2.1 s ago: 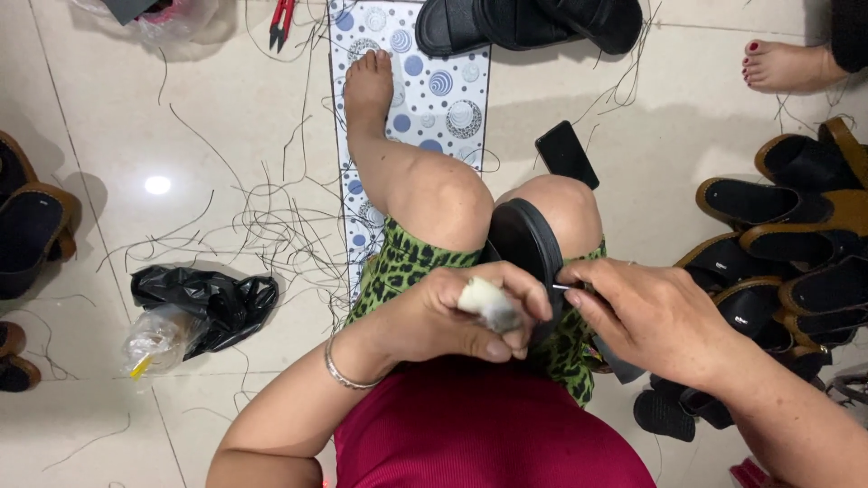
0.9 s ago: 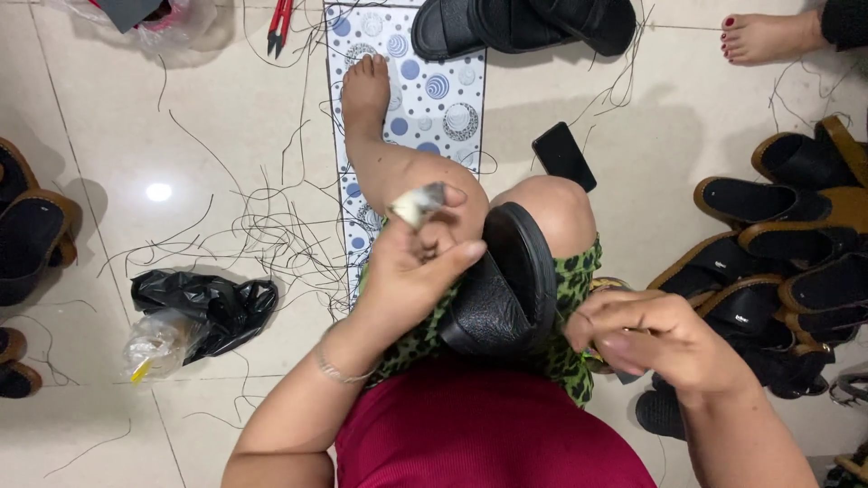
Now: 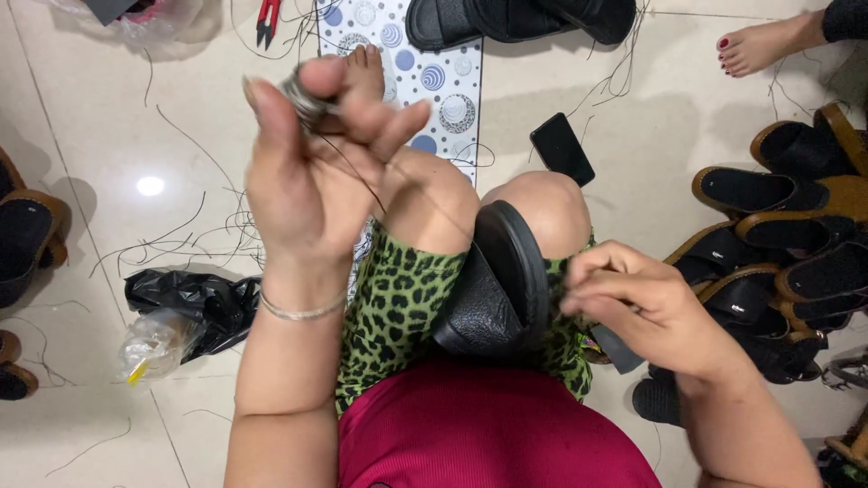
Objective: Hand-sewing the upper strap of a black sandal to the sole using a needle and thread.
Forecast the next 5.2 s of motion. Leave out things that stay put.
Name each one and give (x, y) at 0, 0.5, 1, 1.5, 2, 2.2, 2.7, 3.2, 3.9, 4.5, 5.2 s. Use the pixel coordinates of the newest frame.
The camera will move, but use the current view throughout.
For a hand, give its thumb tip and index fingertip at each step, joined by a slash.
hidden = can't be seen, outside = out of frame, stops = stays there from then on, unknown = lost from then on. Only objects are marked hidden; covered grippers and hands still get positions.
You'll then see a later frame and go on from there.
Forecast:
black slide sandal: (495, 282) (495, 282) (495, 282) (494, 296) (506, 263) (503, 241) (501, 264) (512, 270) (505, 274) (493, 284) (500, 292)
sewing awl needle: (576, 291) (671, 283) (575, 273) (558, 281) (545, 265) (545, 266) (547, 271) (545, 278) (600, 302) (552, 291) hidden
black sewing thread: (380, 203) (588, 270) (434, 269) (513, 284) (516, 280) (511, 275) (504, 274) (521, 288) (520, 266) (488, 263) (516, 259)
left hand: (251, 86)/(333, 77) (553, 322)/(535, 302) (346, 186)/(334, 179) (522, 260)/(529, 241) (488, 289)/(484, 292) (514, 351)/(533, 330) (459, 310)/(462, 318) (500, 275)/(506, 243) (495, 244)/(503, 214) (471, 271)/(465, 229) (442, 266)/(487, 195)
right hand: (580, 307)/(564, 308) (605, 303)/(610, 279) (617, 304)/(559, 268) (597, 303)/(562, 273) (573, 273)/(571, 252) (574, 274)/(570, 247) (560, 287)/(557, 259) (567, 286)/(564, 264) (609, 299)/(627, 332) (528, 290)/(516, 265) (641, 253)/(621, 199)

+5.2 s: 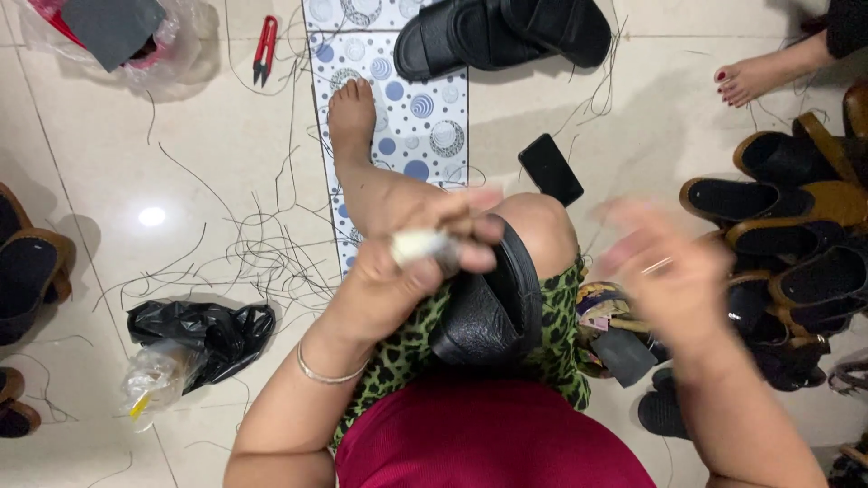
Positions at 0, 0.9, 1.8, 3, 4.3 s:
black slide sandal: (491, 298) (511, 302) (508, 287) (520, 263) (512, 272)
sewing awl needle: hidden hidden hidden (549, 286) (591, 328)
black sewing thread: (509, 271) (406, 259) (467, 304) hidden (534, 295)
left hand: (437, 275)/(478, 209) (247, 239)/(286, 257) (395, 263)/(385, 231) (539, 285)/(516, 259) (496, 259)/(496, 233)
right hand: (630, 265)/(607, 213) (526, 285)/(547, 225) (619, 320)/(600, 278) (557, 291)/(558, 278) (596, 326)/(595, 340)

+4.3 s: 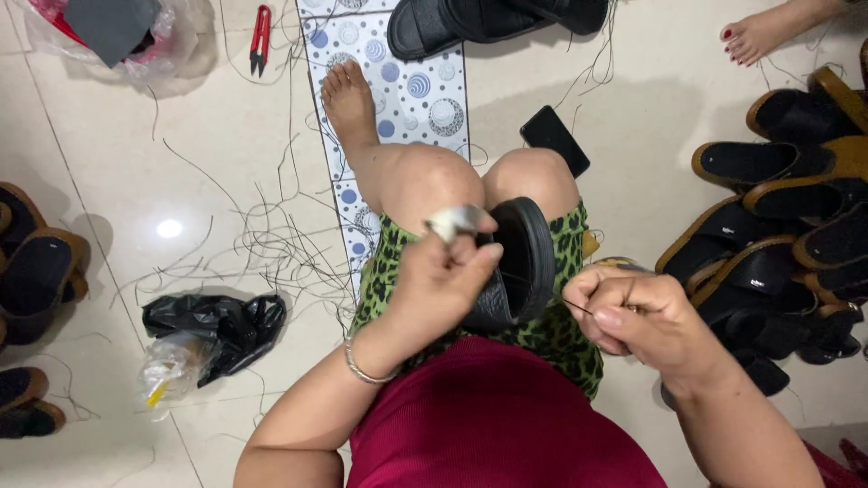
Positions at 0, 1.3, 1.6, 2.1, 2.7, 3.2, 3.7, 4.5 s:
black slide sandal: (513, 266) (513, 266) (513, 266) (513, 258) (520, 247) (517, 245) (514, 256) (504, 262)
sewing awl needle: (591, 313) hidden (641, 251) (584, 268) (531, 253) (555, 259) (669, 283) hidden
black sewing thread: (522, 282) (502, 254) (380, 224) (376, 179) (376, 179) (398, 217) (392, 215) (499, 273)
left hand: (487, 248)/(486, 221) (462, 239)/(432, 202) (253, 192)/(277, 209) (521, 280)/(498, 204) (536, 275)/(527, 190) (509, 268)/(511, 260) (497, 235)/(510, 193) (464, 310)/(458, 327)
right hand: (597, 311)/(597, 325) (600, 250)/(586, 286) (630, 269)/(619, 204) (620, 294)/(563, 263) (559, 253)/(561, 248) (563, 264)/(567, 240) (656, 313)/(634, 246) (793, 147)/(793, 134)

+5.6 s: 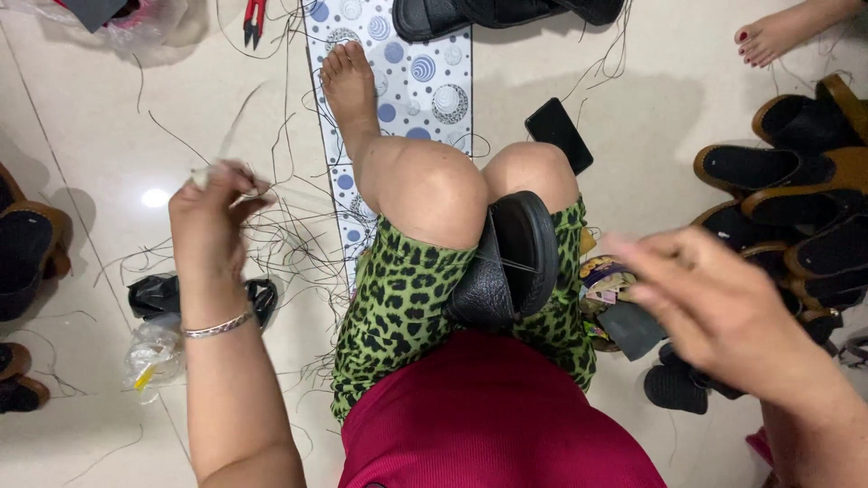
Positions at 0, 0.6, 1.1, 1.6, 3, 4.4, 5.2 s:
black slide sandal: (505, 263) (523, 259) (517, 246) (524, 254) (523, 242) stops
sewing awl needle: hidden (589, 260) (551, 252) (607, 271) (550, 309) hidden (551, 246)
black sewing thread: (393, 237) (522, 264) (523, 262) (411, 228) (518, 293) (358, 220) (360, 191)
left hand: (225, 165)/(232, 189) (538, 282)/(531, 194) (501, 285)/(501, 276) (517, 265)/(522, 248) (519, 310)/(528, 268) (191, 156)/(206, 184) (543, 270)/(531, 192)
right hand: (639, 286)/(614, 235) (619, 293)/(574, 249) (570, 261)/(566, 232) (668, 289)/(604, 249) (540, 288)/(533, 276) (629, 264)/(603, 208) (582, 252)/(566, 234)

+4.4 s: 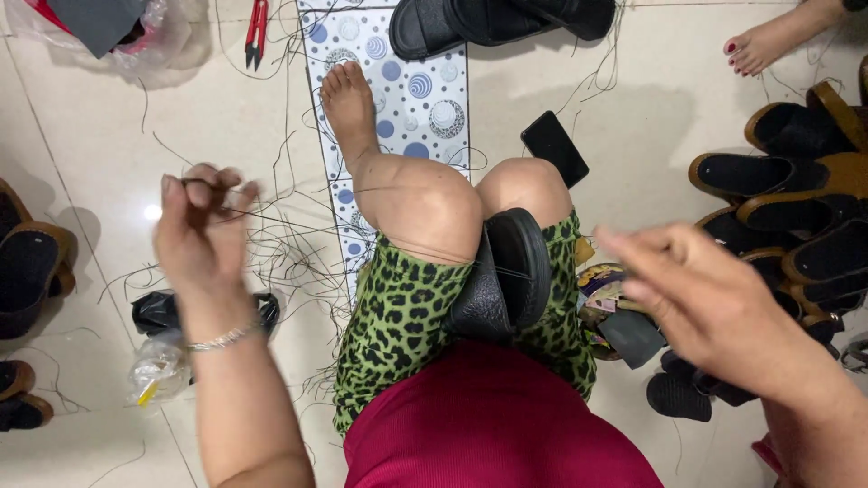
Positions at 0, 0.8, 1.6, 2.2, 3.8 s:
black slide sandal: (499, 275) (517, 273) (515, 267) (523, 275) (466, 274)
black sewing thread: (359, 237) (356, 217) (437, 241) (422, 222) hidden
left hand: (195, 182)/(210, 208) (537, 292)/(524, 214) (501, 356)/(504, 345) (525, 275)/(529, 242) unknown
right hand: (625, 285)/(597, 229) (578, 272)/(561, 255) (566, 269)/(565, 246) (667, 301)/(599, 253) (575, 260)/(568, 254)

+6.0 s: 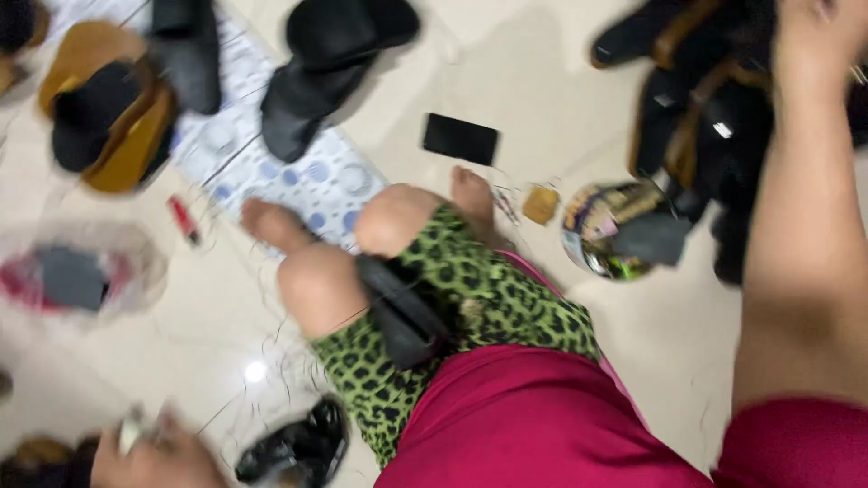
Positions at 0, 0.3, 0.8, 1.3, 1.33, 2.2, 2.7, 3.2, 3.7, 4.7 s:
black slide sandal: (404, 312) (432, 285) (363, 276) (363, 276) (363, 276) (359, 278) (417, 256) (471, 259) (488, 250) (468, 244)
sewing awl needle: hidden hidden hidden hidden hidden (383, 288) (628, 172) (480, 282) (496, 264) (473, 283)
black sewing thread: hidden (414, 279) (390, 298) hidden hidden hidden (432, 269) (435, 301) (435, 301) (419, 298)
left hand: (190, 402)/(138, 409) (410, 296)/(377, 306) (309, 320)/(353, 326) (345, 328)/(333, 302) (335, 330)/(322, 305) (212, 349)/(234, 344) (266, 319)/(250, 312) (460, 328)/(405, 251) (460, 310)/(408, 241) (435, 355)/(433, 335)

